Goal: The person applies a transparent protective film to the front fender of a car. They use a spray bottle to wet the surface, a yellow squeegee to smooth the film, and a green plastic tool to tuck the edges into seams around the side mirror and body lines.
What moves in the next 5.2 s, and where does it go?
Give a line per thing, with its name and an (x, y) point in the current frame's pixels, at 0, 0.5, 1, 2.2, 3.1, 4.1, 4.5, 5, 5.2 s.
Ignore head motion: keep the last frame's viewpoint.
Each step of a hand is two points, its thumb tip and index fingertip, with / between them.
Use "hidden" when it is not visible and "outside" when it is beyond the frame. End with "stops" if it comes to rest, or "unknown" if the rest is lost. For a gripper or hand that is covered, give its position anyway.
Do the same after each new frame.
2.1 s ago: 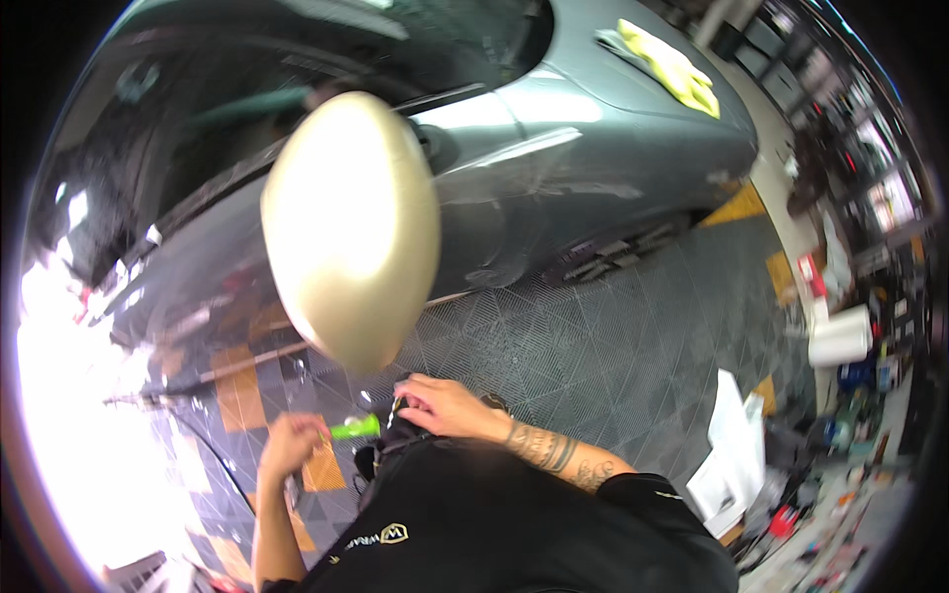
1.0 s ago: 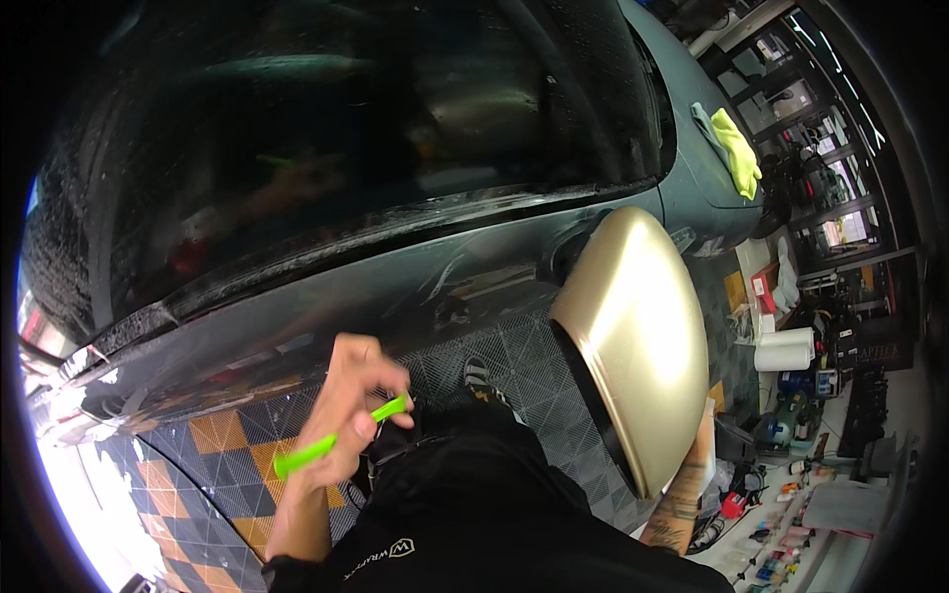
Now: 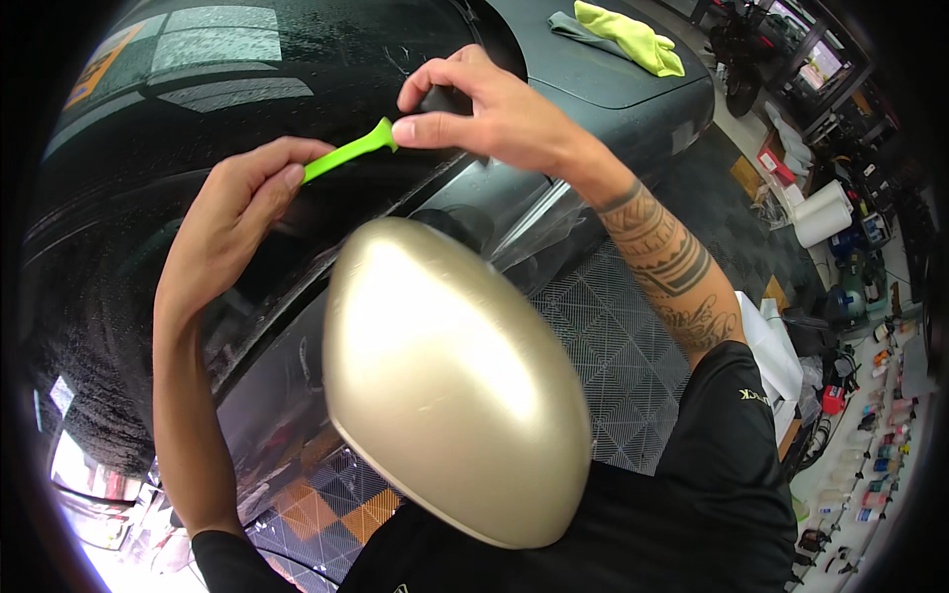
green plastic tucking tool: (334, 157) (409, 203) (406, 218) (363, 303) (357, 324) (368, 316) (373, 313) (367, 314) (366, 320)
black squeegee card: (445, 113) (491, 148) (548, 158) (508, 137) (369, 270) (323, 279) (352, 283) (344, 288) (341, 283)
left hand: (305, 177)/(330, 164) (382, 204)/(380, 208) (371, 227)/(363, 226) (319, 346)/(337, 315) (328, 382)/(337, 336) (348, 362)/(347, 324) (358, 362)/(352, 326) (352, 356)/(350, 324) (341, 364)/(342, 328)
right hand: (408, 137)/(413, 109) (484, 141)/(479, 127) (544, 158)/(536, 138) (515, 151)/(498, 124) (395, 253)/(378, 243) (393, 239)/(352, 249) (423, 246)/(370, 256) (412, 254)/(362, 258) (409, 255)/(364, 254)

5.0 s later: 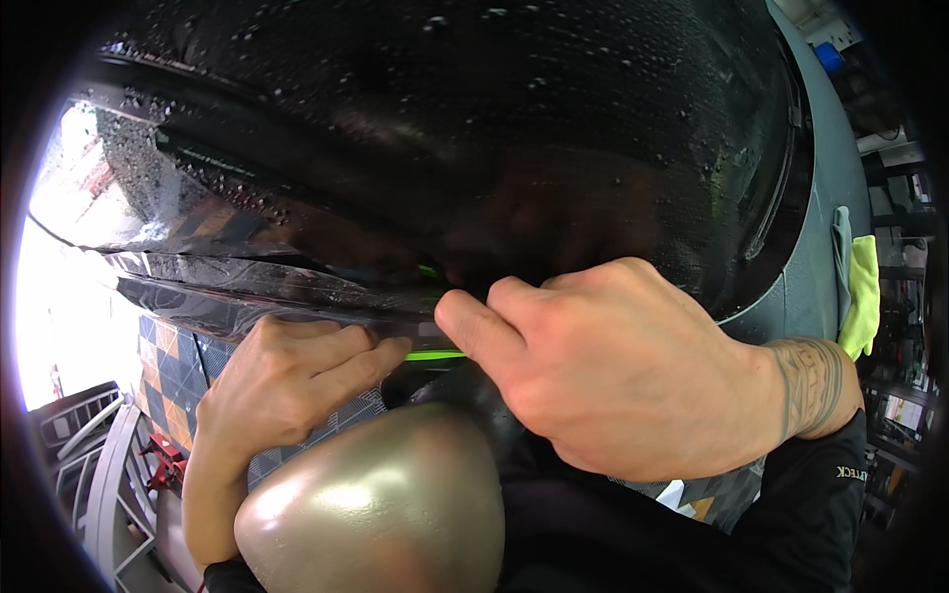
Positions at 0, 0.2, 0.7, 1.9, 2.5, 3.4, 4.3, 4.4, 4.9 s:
green plastic tucking tool: (427, 356) (419, 349) (378, 355) (413, 362) (412, 357) (377, 359) (377, 353) (377, 353) (355, 372)
black squeegee card: (430, 328) (431, 324) (440, 320) (450, 332) (467, 311) (389, 339) (393, 332) (399, 332) (358, 326)
left hand: (369, 390)/(399, 348) (351, 372)/(386, 334) (314, 379)/(349, 343) (364, 382)/(389, 350) (360, 388)/(386, 351) (325, 380)/(358, 352) (316, 352)/(353, 332) (313, 350)/(352, 331) (313, 383)/(345, 359)
right hand: (543, 378)/(487, 321) (539, 380)/(494, 325) (544, 372)/(505, 327) (471, 347)/(489, 331) (503, 333)/(515, 329) (428, 346)/(425, 329) (426, 330)/(436, 332) (434, 332)/(446, 336) (380, 326)/(373, 313)

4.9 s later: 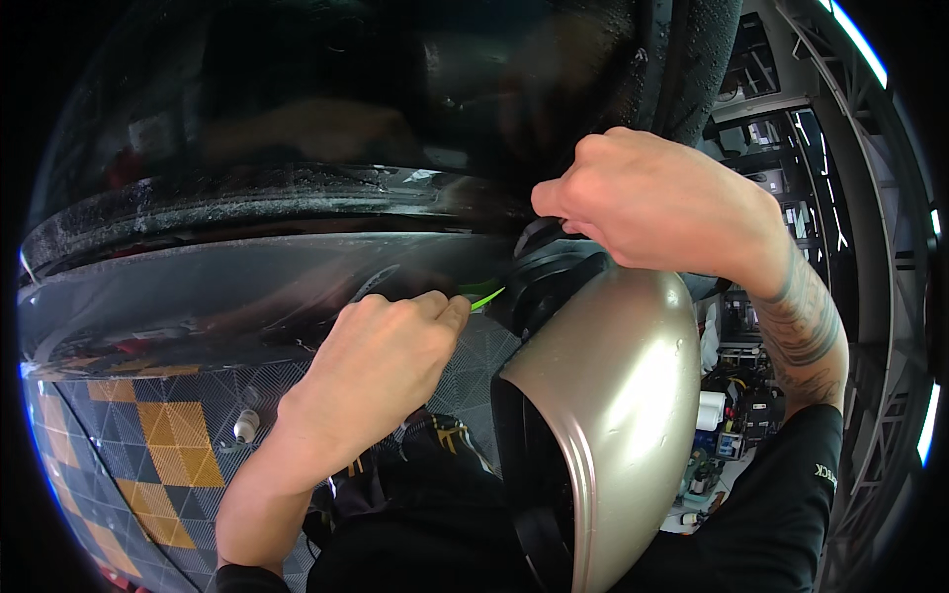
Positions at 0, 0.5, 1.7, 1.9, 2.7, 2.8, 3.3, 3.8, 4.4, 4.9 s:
green plastic tucking tool: (483, 301) (479, 301) (494, 314) (508, 306) (660, 353) (674, 357) (726, 375) (695, 356) (676, 343) (664, 343)
black squeegee card: (537, 234) (589, 237) (534, 275) (612, 236) (563, 455) (546, 459) (687, 396) (669, 349) (573, 399) (574, 392)
left hand: (425, 336)/(453, 300) (426, 339)/(453, 302) (441, 346)/(460, 316) (454, 341)/(469, 313) (578, 287)/(571, 284) (622, 305)/(619, 287) (717, 379)/(723, 378) (697, 347)/(698, 338) (662, 349)/(650, 358) (649, 352)/(634, 358)
right hand: (581, 221)/(574, 214) (629, 232)/(627, 227) (574, 256)/(569, 251) (639, 238)/(636, 221) (582, 458)/(582, 440) (551, 460)/(551, 449) (660, 403)/(698, 403) (651, 359)/(675, 357) (553, 406)/(591, 398) (557, 393)/(592, 387)

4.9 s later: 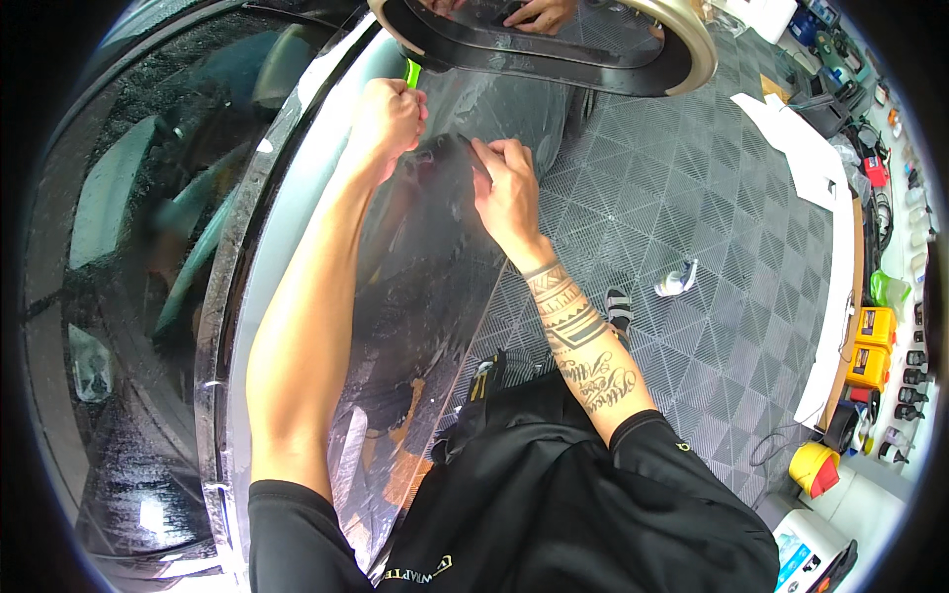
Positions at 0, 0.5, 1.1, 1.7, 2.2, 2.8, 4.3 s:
green plastic tucking tool: (412, 74) (427, 74) (436, 77) (435, 84) (436, 95) (439, 78) hidden
black squeegee card: (477, 160) (455, 108) (459, 91) (462, 89) (499, 113) (401, 101) (566, 147)
left hand: (418, 90)/(429, 104) (431, 91)/(441, 105) (437, 90)/(444, 108) (447, 100)/(452, 111) (447, 105)/(457, 114) (450, 113)/(457, 102) (416, 131)/(424, 136)
right hand: (476, 177)/(475, 142) (469, 137)/(457, 93) (467, 111)/(450, 75) (459, 110)/(450, 81) (497, 126)/(486, 99) (418, 128)/(409, 79) (576, 155)/(566, 143)

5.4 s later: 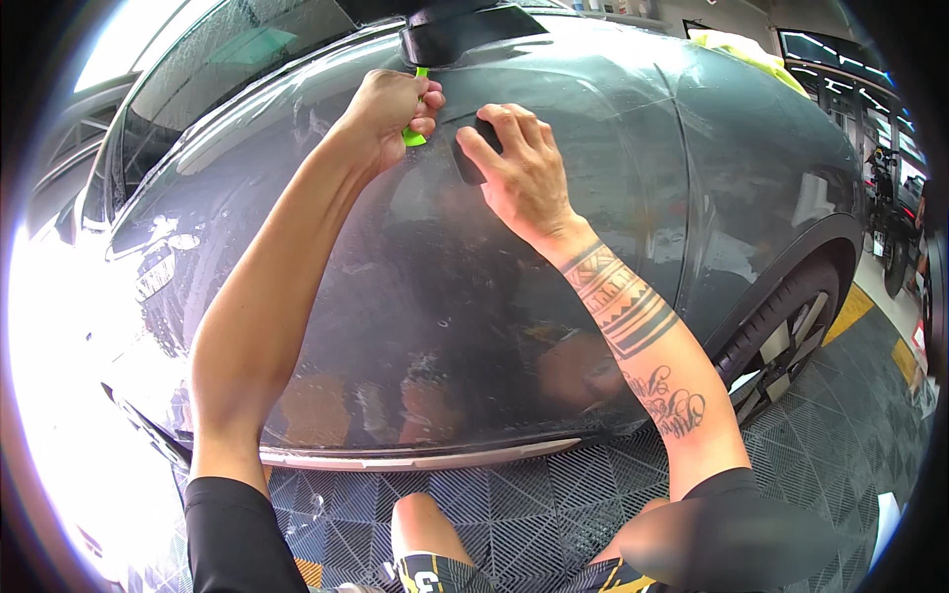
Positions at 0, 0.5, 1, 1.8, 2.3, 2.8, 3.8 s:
green plastic tucking tool: (418, 104) (416, 107) (407, 87) (395, 69) (237, 146) (232, 196) (280, 269)
black squeegee card: (476, 151) (484, 151) (438, 104) (420, 89) (420, 74) (373, 119) (278, 251)
left hand: (432, 75)/(441, 85) (425, 82)/(437, 94) (422, 72)/(429, 75) (405, 65)/(417, 77) (239, 126)/(246, 145) (227, 180)/(244, 189) (291, 289)/(300, 283)
right hand: (482, 153)/(468, 136) (487, 154)/(473, 135) (455, 113)/(449, 99) (438, 92)/(440, 88) (442, 87)/(446, 81) (391, 123)/(396, 105) (263, 272)/(266, 257)

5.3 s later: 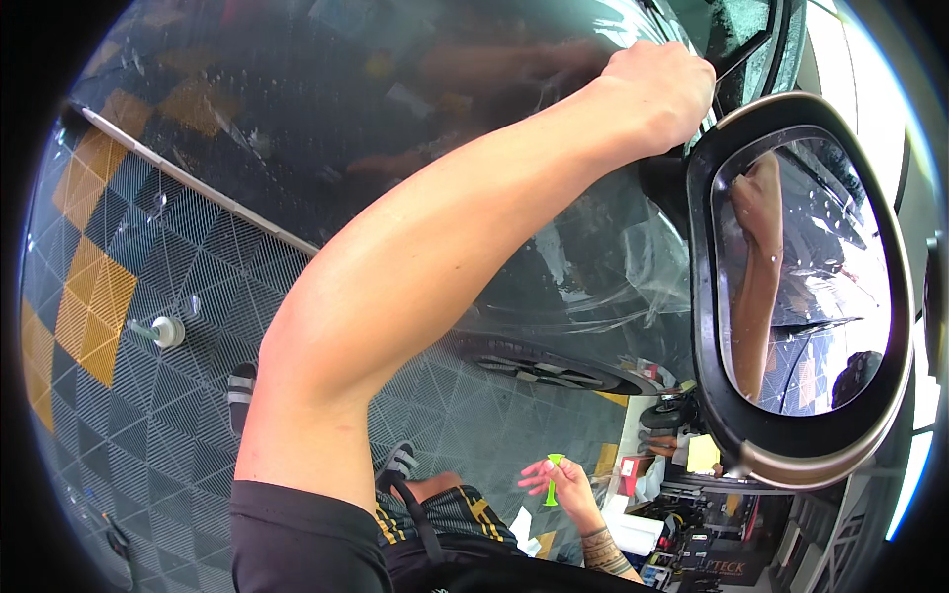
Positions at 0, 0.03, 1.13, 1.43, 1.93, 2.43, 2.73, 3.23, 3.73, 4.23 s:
green plastic tucking tool: (553, 480) (554, 481) (560, 484) (555, 484) (636, 393) (683, 342) (689, 333) (701, 318) (713, 353) (557, 470)
black squeegee card: (730, 71) (726, 71) (634, 164) (637, 179) (552, 309) (594, 273) (608, 298) (741, 317) (692, 373) outside
transparent protective film: (430, 119) (430, 119) (430, 119) (430, 119) (430, 119) (536, 255) (545, 266) (570, 227) (519, 213) (519, 213)
left hand: (673, 106)/(680, 99) (669, 107)/(675, 100) (636, 176)/(613, 167) (641, 187)/(618, 184) (560, 294)/(564, 252) (610, 270)/(599, 231) (629, 280)/(618, 255) (758, 314)/(756, 242) (712, 347)/(695, 334) outside
right hand: (546, 462)/(532, 470) (546, 463)/(532, 471) (551, 470)/(540, 479) (546, 472)/(536, 481) (637, 375)/(633, 362) (679, 316)/(683, 308) (678, 320)/(678, 318) (724, 281)/(726, 276) (718, 341)/(707, 350) (566, 457)/(553, 458)

